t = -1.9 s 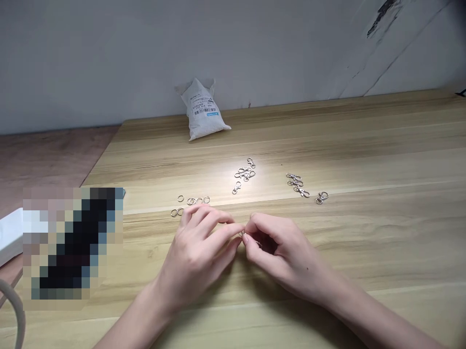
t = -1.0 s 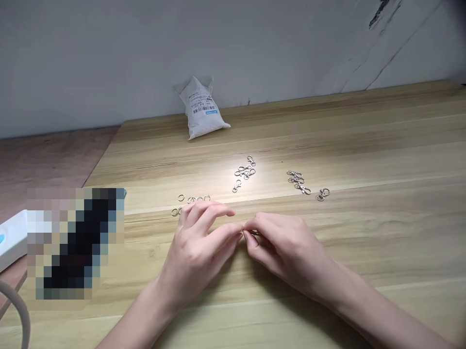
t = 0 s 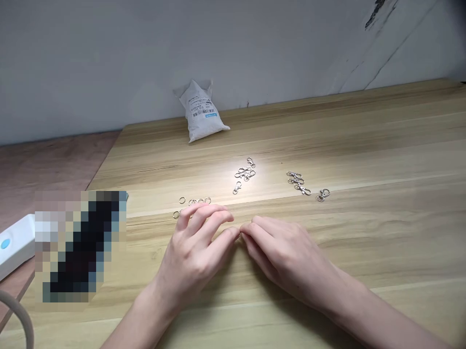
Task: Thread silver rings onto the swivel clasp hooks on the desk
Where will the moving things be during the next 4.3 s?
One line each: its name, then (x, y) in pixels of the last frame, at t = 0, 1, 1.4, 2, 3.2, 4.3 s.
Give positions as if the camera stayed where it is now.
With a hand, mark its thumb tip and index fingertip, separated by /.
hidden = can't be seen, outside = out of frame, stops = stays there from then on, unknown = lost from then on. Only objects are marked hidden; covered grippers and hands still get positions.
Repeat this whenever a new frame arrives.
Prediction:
silver split ring: hidden (228, 230) (228, 230) (238, 204) hidden hidden
bunch of silver swivel clasps: (245, 174) (245, 174) (245, 174) (245, 174) (239, 182) (292, 184)
left hand: (228, 230)/(237, 232) (205, 215)/(193, 187) (194, 261)/(156, 220) (235, 204)/(210, 173) (212, 223)/(201, 190) (205, 209)/(204, 200)
right hand: (249, 239)/(251, 249) (279, 193)/(272, 187) (310, 207)/(325, 166) (262, 194)/(265, 166) (221, 181)/(225, 158) (281, 196)/(276, 197)

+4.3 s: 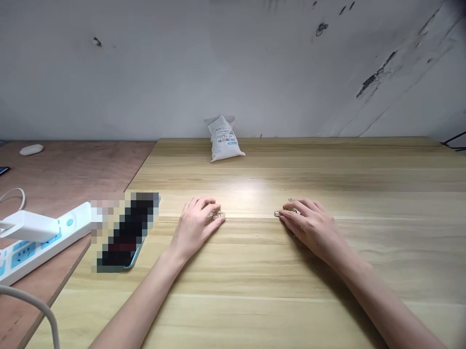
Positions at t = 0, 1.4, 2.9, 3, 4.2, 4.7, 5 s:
silver swivel clasp: (278, 213) (240, 220) (244, 228) (244, 227) (245, 228) (244, 228) (241, 228)
silver split ring: (221, 214) (234, 220) (238, 228) stops
left hand: (222, 218)/(221, 210) (229, 220)/(231, 224) (236, 230)/(241, 229) (234, 229)/(239, 229) (235, 230)/(238, 232) (228, 226)/(230, 231) (227, 228)/(230, 235)
right hand: (284, 216)/(280, 216) (246, 220)/(243, 225) (248, 228)/(250, 236) (248, 228)/(251, 236) (249, 228)/(250, 236) (249, 228)/(250, 235) (245, 232)/(247, 239)

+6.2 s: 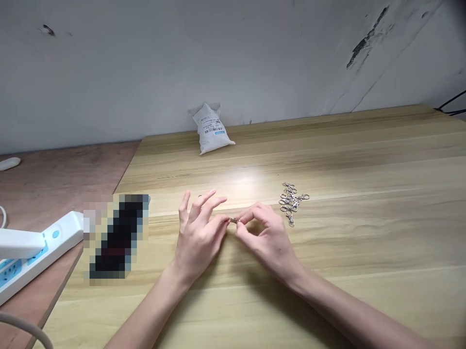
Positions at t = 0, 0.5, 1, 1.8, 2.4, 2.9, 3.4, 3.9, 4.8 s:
silver swivel clasp: (235, 220) (229, 217) (227, 205) (224, 190) stops
silver split ring: (230, 220) (244, 213) (245, 214) (242, 213) (240, 213) (239, 218) (240, 218) (239, 217) (240, 223)
silver swivel clasp: hidden hidden (291, 219) (274, 232) (250, 212) (244, 219) (246, 215) (247, 217) (245, 222)
left hand: (225, 218)/(229, 222) (219, 216)/(222, 216) (241, 208)/(243, 205) (256, 215)/(252, 216) (238, 217)/(242, 212) (237, 219)/(239, 221) (238, 222)/(240, 226) (237, 220)/(238, 224) (241, 224)/(240, 224)
right hand: (241, 221)/(243, 227) (260, 207)/(259, 211) (297, 221)/(306, 229) (288, 236)/(290, 240) (258, 215)/(248, 215) (250, 222)/(246, 224) (255, 217)/(253, 220) (255, 219)/(255, 222) (247, 226)/(240, 225)

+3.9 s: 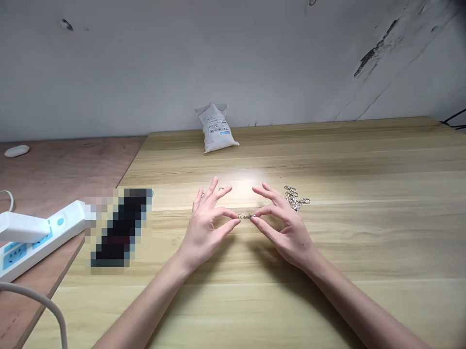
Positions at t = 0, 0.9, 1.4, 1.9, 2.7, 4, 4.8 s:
silver swivel clasp: (247, 216) (245, 222) (244, 225) (240, 206) (229, 194) hidden hidden
silver swivel clasp: hidden hidden hidden hidden (275, 207) hidden (244, 211)
left hand: (238, 219)/(238, 223) (241, 223)/(240, 223) (238, 222)/(237, 229) (207, 203)/(205, 196) (213, 201)/(214, 204) (209, 211)/(207, 199) (203, 206)/(200, 194)
right hand: (255, 219)/(255, 222) (247, 225)/(240, 224) (246, 227)/(244, 232) (247, 208)/(246, 207) (282, 214)/(281, 213) unknown

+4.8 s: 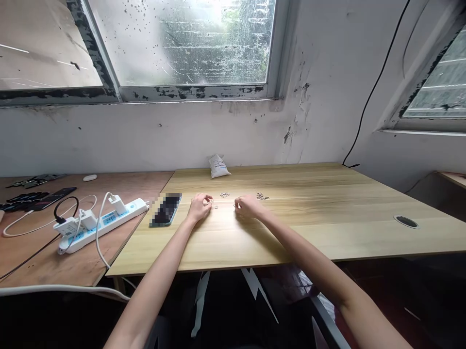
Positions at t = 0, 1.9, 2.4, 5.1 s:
silver swivel clasp: (236, 206) hidden (227, 210) (230, 209)
left hand: (213, 201)/(211, 196) (203, 209)/(202, 212) (222, 207)/(221, 204) (229, 206)/(229, 202)

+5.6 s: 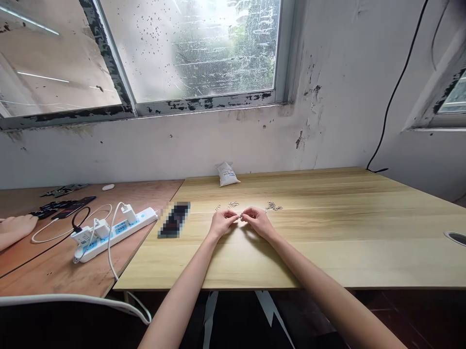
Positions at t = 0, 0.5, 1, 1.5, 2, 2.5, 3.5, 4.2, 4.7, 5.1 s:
silver swivel clasp: hidden hidden hidden hidden hidden hidden (259, 216) (239, 214) stops
left hand: (238, 215)/(238, 212) (239, 214)/(238, 212) (239, 218)/(239, 218) (240, 216)/(240, 216) (240, 216)/(239, 216) (238, 221)/(238, 223) (231, 212)/(231, 212) (238, 215)/(240, 216) (237, 214)/(238, 213) (234, 211)/(233, 211)
right hand: (242, 215)/(242, 217) (243, 213)/(244, 215) (247, 212)/(245, 212) (241, 217)/(238, 218) (240, 217)/(237, 219) (241, 220)/(241, 225) (256, 218)/(257, 218) (240, 209)/(239, 213) stops

